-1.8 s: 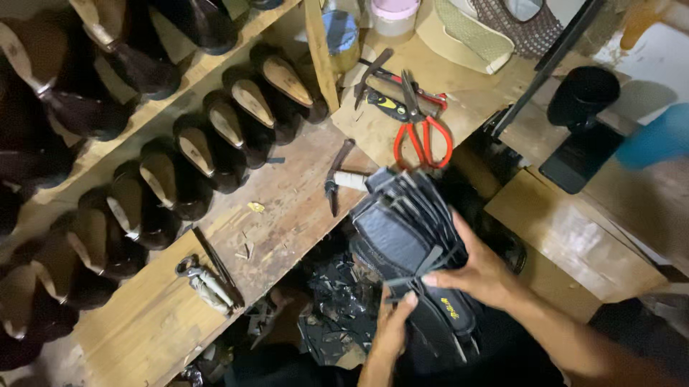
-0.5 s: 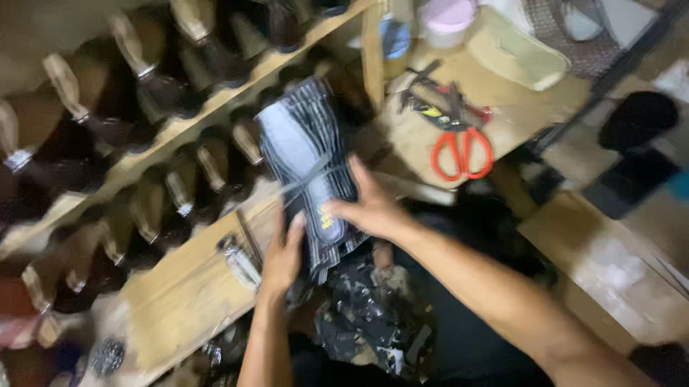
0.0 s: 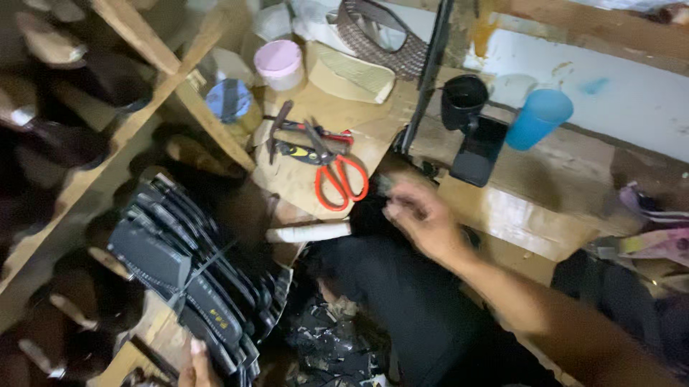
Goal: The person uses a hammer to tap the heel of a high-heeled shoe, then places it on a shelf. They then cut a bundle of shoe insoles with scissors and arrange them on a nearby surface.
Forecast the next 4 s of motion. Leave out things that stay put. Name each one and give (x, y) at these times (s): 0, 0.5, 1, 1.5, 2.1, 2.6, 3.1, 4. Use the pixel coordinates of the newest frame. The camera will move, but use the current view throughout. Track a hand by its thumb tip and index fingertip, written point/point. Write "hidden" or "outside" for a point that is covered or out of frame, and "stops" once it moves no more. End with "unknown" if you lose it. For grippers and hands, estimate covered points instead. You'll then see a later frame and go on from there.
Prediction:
bundle of black insoles: (199, 277) (197, 276) (202, 276) (195, 277) (199, 271) (214, 254) (200, 246) (183, 263)
black smartphone: (479, 151) (479, 145) (477, 168) (339, 106) (334, 93) stops
black mug: (464, 102) (464, 102) (464, 102) (464, 102) (460, 98) (430, 96) (369, 135) (369, 135)
red-handled scissors: (334, 170) (334, 170) (334, 170) (334, 170) (334, 170) (334, 170) (313, 151) (284, 287)
grey tie strap: (192, 282) (186, 283) (190, 284) (188, 285) (191, 280) (195, 264) (183, 258) (162, 282)
left hand: (192, 335)/(191, 316) (191, 331)/(192, 309) (199, 336)/(199, 316) (195, 335)/(193, 315) (200, 334)/(197, 319) (204, 315)/(192, 300) (199, 285)/(162, 278) (173, 291)/(154, 282)
right hand: (391, 214)/(394, 190) (434, 168)/(470, 136) (464, 198)/(481, 156) (334, 131)/(330, 89) (455, 118)/(469, 103) (432, 117)/(446, 106) (321, 167)/(320, 147) (300, 292)/(289, 281)

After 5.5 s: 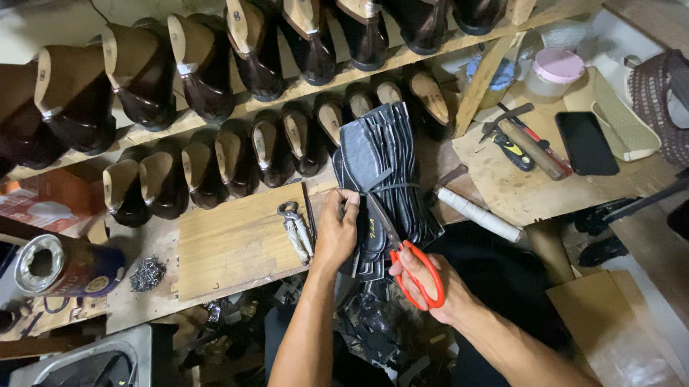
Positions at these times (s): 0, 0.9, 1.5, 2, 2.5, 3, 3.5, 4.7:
bundle of black insoles: (379, 188) (369, 191) (366, 187) (367, 198) (356, 211) stops
black mug: (680, 218) (680, 218) (680, 218) (680, 218) (680, 218) (680, 218) (680, 218) outside
red-handled scissors: (405, 256) (485, 186) (493, 203) stops
blue plastic cup: outside outside outside outside outside (681, 272) (683, 231) outside
grey tie strap: (366, 191) (279, 243) stops
left hand: (355, 197)/(353, 201) (360, 250)/(342, 227) (360, 239)/(334, 210) (351, 247)/(334, 221) (337, 257)/(324, 231) stops
right hand: (408, 251)/(398, 275) (477, 190)/(496, 183) (403, 198)/(425, 172) (421, 227)/(437, 200) outside (663, 266)/outside (650, 223)/outside outside

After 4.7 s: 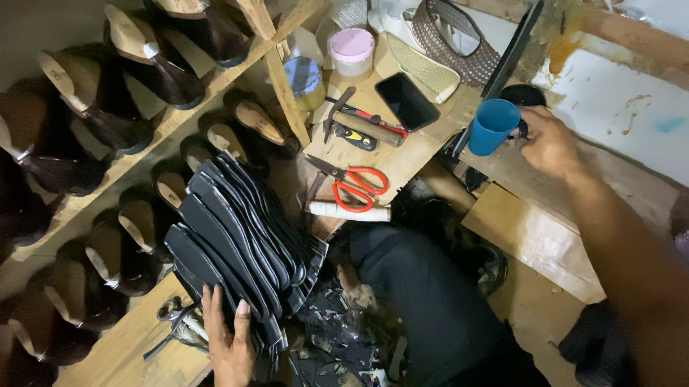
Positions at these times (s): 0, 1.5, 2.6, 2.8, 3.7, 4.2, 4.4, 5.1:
bundle of black insoles: (243, 247) (232, 244) (228, 251) (238, 261) stops
stack of tan-backed insoles: hidden hidden (302, 225) (307, 265) (353, 301) (364, 294) (362, 296) (376, 276)
tan insole with black edge: hidden hidden hidden hidden (401, 251) (484, 304) (661, 232) hidden
left hand: (242, 305)/(217, 288) (242, 296)/(221, 279) (246, 309)/(215, 281) (350, 302)/(333, 264) (357, 330)/(373, 300) (353, 322)/(389, 288) (354, 324)/(388, 291) (372, 304)/(398, 278)
right hand: (508, 136)/(499, 104) (245, 261)/(262, 200) (325, 255)/(336, 184) (362, 330)/(365, 257) (430, 339)/(431, 289) (469, 317)/(469, 282) (623, 226)/(640, 192) (630, 257)/(643, 232)

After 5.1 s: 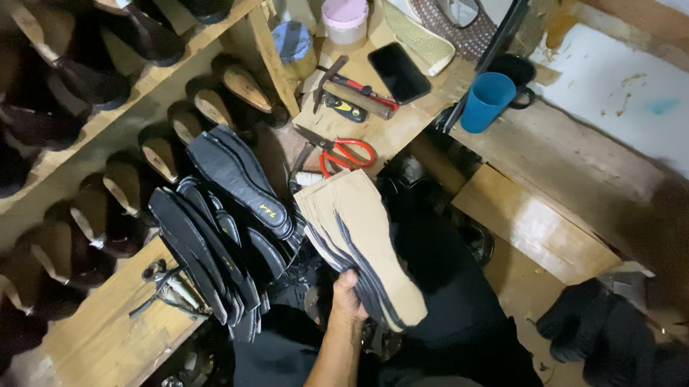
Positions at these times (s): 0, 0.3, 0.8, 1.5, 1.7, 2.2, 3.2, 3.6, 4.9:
stack of tan-backed insoles: (358, 247) (365, 241) (367, 238) (367, 236) (366, 234) (369, 232) (378, 244) (399, 238) (391, 247)
tan insole with black edge: hidden hidden hidden hidden hidden hidden (658, 171) outside outside
left hand: (353, 274)/(381, 251) (373, 271)/(386, 249) (376, 266)/(390, 245) (374, 266)/(390, 242) (372, 261)/(388, 240) (373, 263)/(390, 245) (370, 266)/(390, 253) (393, 264)/(410, 247) (389, 270)/(409, 255)
right hand: (607, 237)/(622, 213) (416, 306)/(421, 271) (410, 299)/(416, 261) (408, 296)/(417, 262) (404, 289)/(414, 253) (415, 286)/(424, 249) (594, 210)/(642, 188) (470, 290)/(482, 263) (587, 212)/(598, 208)

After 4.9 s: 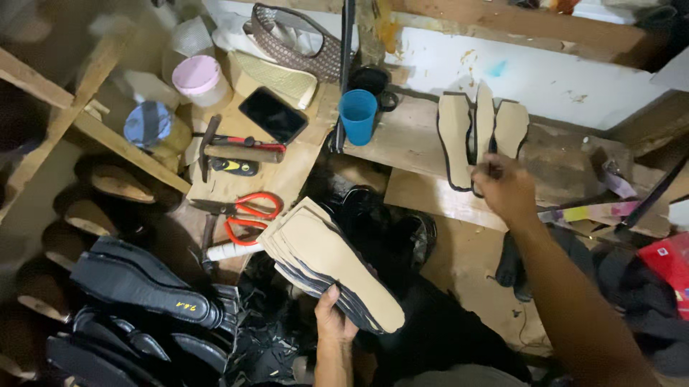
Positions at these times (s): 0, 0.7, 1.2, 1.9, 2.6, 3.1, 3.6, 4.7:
stack of tan-backed insoles: (328, 267) (334, 273) (330, 259) (315, 247) (331, 266) (323, 282) (335, 268) (320, 280)
tan insole with black edge: (483, 129) (501, 144) stops
tan insole with black edge: hidden hidden hidden hidden (333, 222) (423, 123) (407, 128) (407, 128)
tan insole with black edge: hidden hidden hidden hidden hidden hidden (345, 251) (434, 169)
left hand: (334, 290)/(349, 266) (335, 294)/(350, 275) (338, 281)/(349, 259) (345, 275)/(341, 253) (349, 284)/(352, 257) (337, 296)/(341, 268) (335, 282)/(345, 259) (336, 287)/(340, 264)
right hand: (469, 168)/(477, 160) (447, 168)/(459, 155) (405, 223)/(405, 200) (366, 298)/(362, 261) (390, 278)/(392, 245) (406, 153)/(427, 146) (380, 263)/(376, 242) (447, 194)/(448, 190)

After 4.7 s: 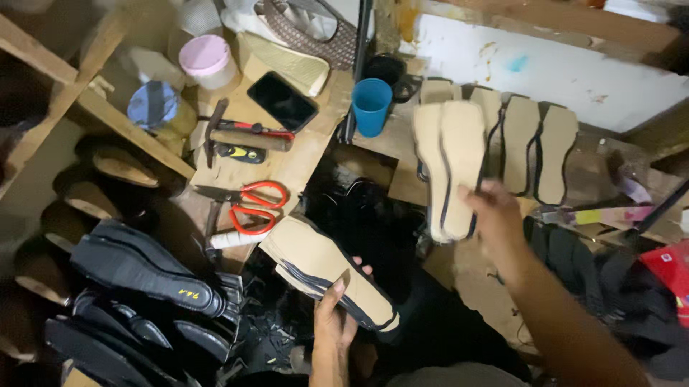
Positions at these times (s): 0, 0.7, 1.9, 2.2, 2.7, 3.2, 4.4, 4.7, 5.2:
stack of tan-backed insoles: (325, 274) (328, 281) (339, 255) (334, 264) (347, 268) (341, 259) (345, 270) (354, 251) (341, 257)
tan insole with black edge: (454, 167) (548, 130) (507, 135) stops
tan insole with black edge: hidden hidden (356, 244) (376, 231) (480, 130) (474, 131) hidden hidden hidden
tan insole with black edge: hidden hidden hidden hidden hidden (373, 212) (489, 113) (476, 135) (476, 135)
tan insole with black edge: hidden hidden hidden hidden hidden (342, 244) (352, 253) (360, 232) (360, 235)
left hand: (342, 282)/(346, 258) (337, 290)/(339, 266) (353, 266)/(348, 247) (348, 269)/(351, 245) (359, 277)/(356, 250) (350, 270)/(351, 250) (354, 277)/(352, 247) (354, 265)/(359, 242) (318, 259)/(339, 232)
right hand: (459, 191)/(460, 188) (542, 136)/(551, 132) (395, 260)/(390, 251) (411, 246)/(409, 225) (487, 141)/(496, 132) (404, 233)/(400, 214) (484, 130)/(497, 119) (427, 213)/(424, 194) (393, 267)/(390, 234)

